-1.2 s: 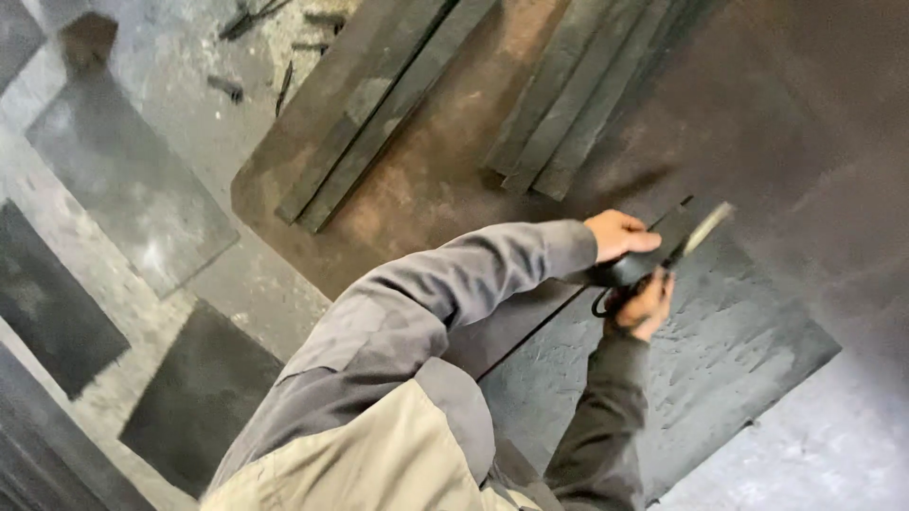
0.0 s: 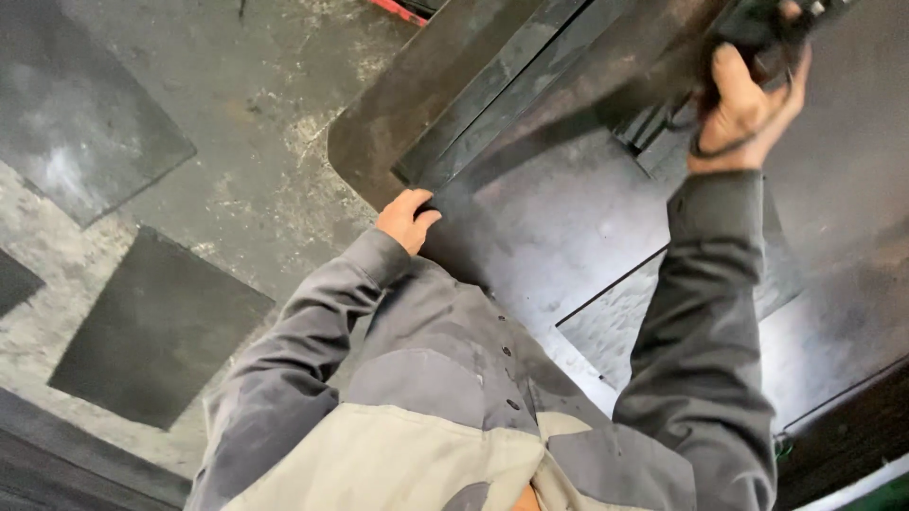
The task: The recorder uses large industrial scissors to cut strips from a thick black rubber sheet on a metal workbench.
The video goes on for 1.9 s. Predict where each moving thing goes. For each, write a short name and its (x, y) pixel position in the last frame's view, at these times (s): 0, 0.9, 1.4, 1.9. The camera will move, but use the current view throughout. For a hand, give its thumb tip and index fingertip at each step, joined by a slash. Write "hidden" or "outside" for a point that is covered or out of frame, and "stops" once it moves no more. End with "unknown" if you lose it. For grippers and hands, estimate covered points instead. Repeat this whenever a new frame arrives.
large industrial scissors: (778, 60) (658, 33) (612, 178) (563, 288)
long black rubber strip: (596, 114) (549, 67) (571, 64) (571, 64)
left hand: (437, 215)/(431, 197) (436, 206)/(419, 172) (432, 207)/(412, 158) (517, 191)/(523, 148)
right hand: (728, 58)/(780, 14) outside (592, 189)/(601, 177) (542, 294)/(548, 286)

